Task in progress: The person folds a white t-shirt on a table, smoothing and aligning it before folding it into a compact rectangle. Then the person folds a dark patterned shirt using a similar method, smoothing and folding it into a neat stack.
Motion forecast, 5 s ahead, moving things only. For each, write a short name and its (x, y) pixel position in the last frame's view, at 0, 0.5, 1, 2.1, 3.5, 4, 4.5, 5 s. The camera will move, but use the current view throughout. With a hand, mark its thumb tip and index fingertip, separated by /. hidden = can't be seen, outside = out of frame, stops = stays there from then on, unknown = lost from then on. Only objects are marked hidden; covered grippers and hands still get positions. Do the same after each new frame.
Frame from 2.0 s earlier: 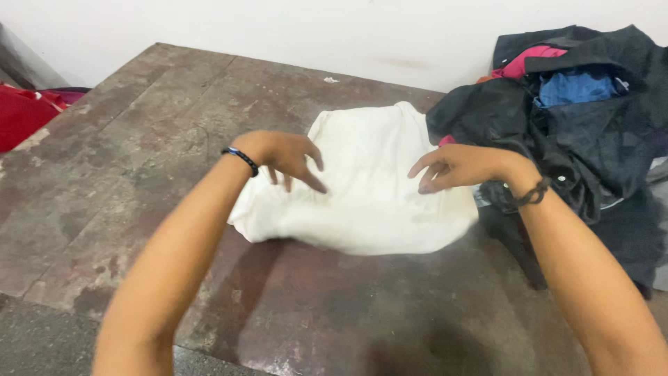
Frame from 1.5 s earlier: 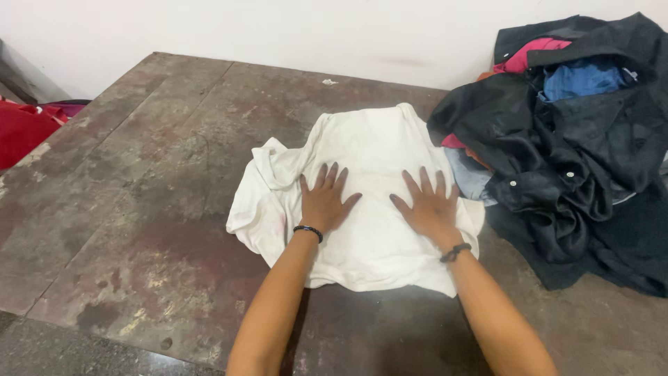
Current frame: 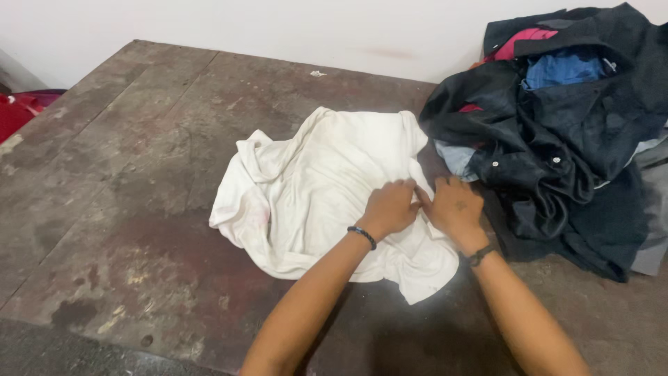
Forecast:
white t-shirt: (334, 198) (328, 204) (414, 149) (386, 150) (394, 121) (426, 165) (382, 57) (345, 218)
left hand: (419, 208)/(414, 184) (411, 122)/(420, 94) (346, 29)/(347, 4) (472, 43)/(458, 12) unknown
right hand: (425, 193)/(441, 185) (423, 137)/(426, 105) (501, 88)/(499, 75) (498, 9)/(489, 6) (465, 97)/(465, 95) (501, 90)/(497, 84) (507, 74)/(506, 60) (388, 187)/(384, 168)

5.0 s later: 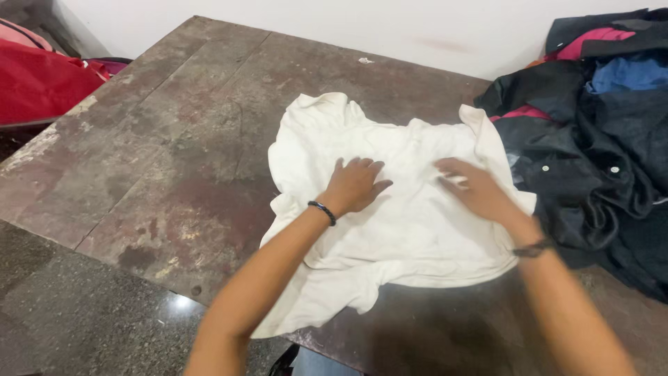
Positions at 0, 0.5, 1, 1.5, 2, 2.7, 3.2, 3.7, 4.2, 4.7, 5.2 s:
white t-shirt: (391, 209) (356, 181) (329, 166) (339, 166) (350, 169) (355, 165) (362, 172) (376, 179) (375, 172) (373, 174) (368, 176)
left hand: (390, 184)/(381, 163) (343, 152)/(333, 129) (403, 164)/(391, 141) (446, 208)/(457, 195) (483, 217)/(477, 202) (440, 179)/(433, 154) (489, 248)/(490, 216) (514, 286)/(528, 269) (430, 252)/(433, 212) (358, 199)/(340, 164) (396, 234)/(390, 196)
right hand: (439, 183)/(436, 165) (360, 168)/(375, 142) (422, 157)/(426, 141) (463, 183)/(464, 165) (448, 130)/(468, 129) (442, 160)/(442, 135) (517, 217)/(512, 195) (556, 223)/(547, 216) (473, 246)/(471, 207) (405, 186)/(415, 159) (485, 259)/(479, 219)

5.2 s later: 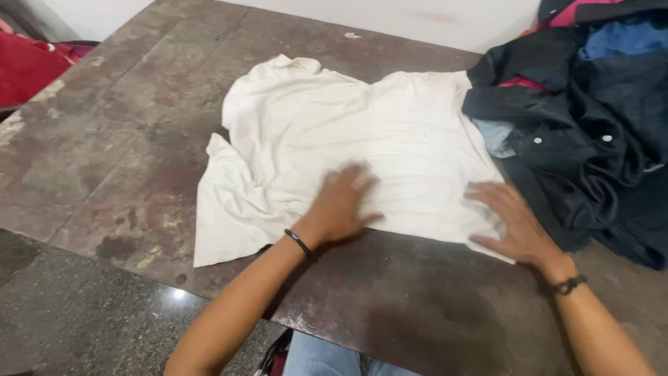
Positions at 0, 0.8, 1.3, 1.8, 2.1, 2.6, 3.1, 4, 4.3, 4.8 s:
white t-shirt: (350, 157) (367, 160) (358, 152) (343, 144) (336, 149) (352, 146) (348, 148) (348, 153) (356, 157) (331, 149)
left hand: (380, 216)/(373, 177) (422, 233)/(419, 217) (396, 189)/(401, 182) (384, 160)/(381, 153) (404, 164)/(401, 146) (383, 187)/(377, 161) (265, 176)/(266, 162) (198, 159)/(188, 167) (261, 163)/(252, 142) (240, 225)/(232, 204)
right hand: (471, 238)/(465, 198) (521, 240)/(522, 226) (526, 191)/(525, 186) (480, 157)/(486, 141) (464, 153)/(471, 142) (423, 164)/(438, 135) (295, 249)/(276, 221) (271, 166)/(271, 140) (259, 171)/(262, 137) (296, 269)/(286, 247)

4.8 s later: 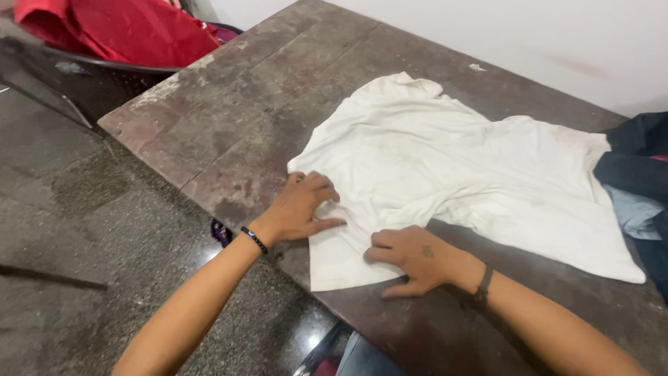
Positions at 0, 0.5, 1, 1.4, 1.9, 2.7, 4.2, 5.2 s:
white t-shirt: (449, 178) (457, 165) (451, 173) (458, 168) (441, 164) (447, 166) (467, 180) (444, 173)
left hand: (340, 226)/(334, 204) (310, 162)/(317, 152) (309, 136)/(303, 136) (341, 136)/(340, 123) (475, 205)/(462, 177) (525, 245)/(522, 214) (376, 173)/(368, 158) (394, 177)/(369, 145)
right hand: (386, 284)/(380, 259) (380, 164)/(381, 150) (411, 124)/(416, 111) (398, 175)/(391, 155) (585, 213)/(580, 196) (592, 206)/(605, 205) (382, 138)/(387, 126) (479, 197)/(497, 164)

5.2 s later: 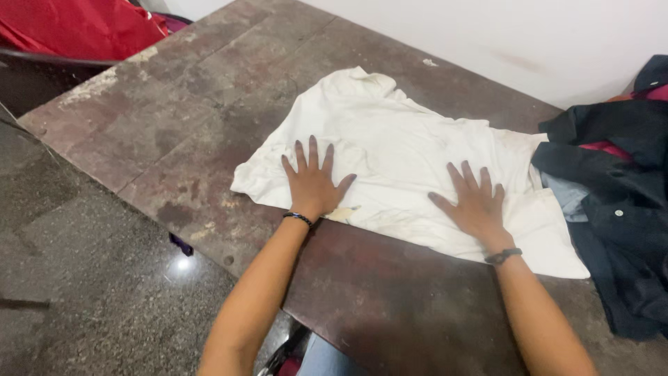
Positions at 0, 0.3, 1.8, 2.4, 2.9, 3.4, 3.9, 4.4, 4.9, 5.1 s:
white t-shirt: (402, 172) (401, 178) (404, 180) (421, 201) (420, 203) (417, 203) (406, 203) (411, 200) (395, 209) (398, 205)
black buttoned garment: (626, 178) (626, 178) (626, 178) (626, 178) (626, 178) (626, 178) (642, 190) (664, 175) (667, 198) (667, 198)
left hand: (353, 176)/(328, 144) (425, 198)/(412, 160) (362, 143)/(356, 122) (312, 113)/(307, 110) (306, 107)/(297, 110) (290, 109)/(283, 104) (479, 190)/(478, 178) (518, 204)/(510, 191) (460, 143)/(461, 141) (468, 145)/(471, 136)
right hand: (435, 196)/(452, 164) (528, 206)/(530, 198) (381, 91)/(378, 68) (363, 170)/(366, 142) (375, 178)/(375, 171) (374, 183)/(370, 176) (553, 187)/(556, 185) (554, 166)/(557, 154) (526, 144)/(529, 145) (552, 137)/(559, 136)

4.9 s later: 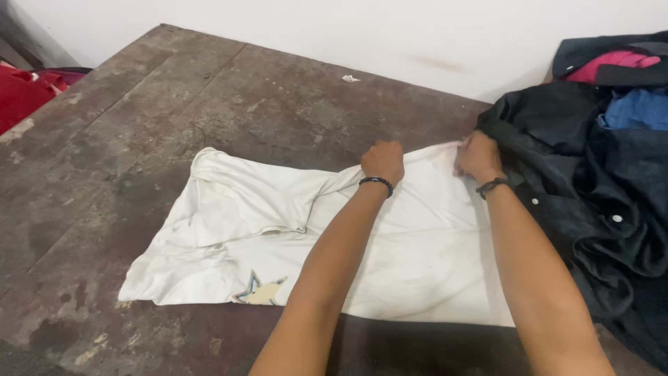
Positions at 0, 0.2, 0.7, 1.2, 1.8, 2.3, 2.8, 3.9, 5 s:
white t-shirt: (339, 240) (336, 240) (350, 243) (343, 241) (333, 235) (349, 236) (347, 248) (359, 245) (350, 252)
left hand: (391, 157)/(393, 154) (396, 161)/(397, 151) (432, 234)/(419, 219) (439, 247)/(428, 210) (393, 234)/(379, 206) (313, 214)/(306, 205) (295, 206)/(286, 207) (207, 202)/(198, 203) (194, 196)/(185, 194)
right hand: (460, 145)/(464, 146) (481, 138)/(488, 136) (507, 216)/(510, 210) (463, 215)/(495, 194) (451, 217)/(462, 194) (353, 211)/(358, 188) (361, 212)/(361, 204) (268, 235)/(268, 225) (272, 228)/(269, 220)

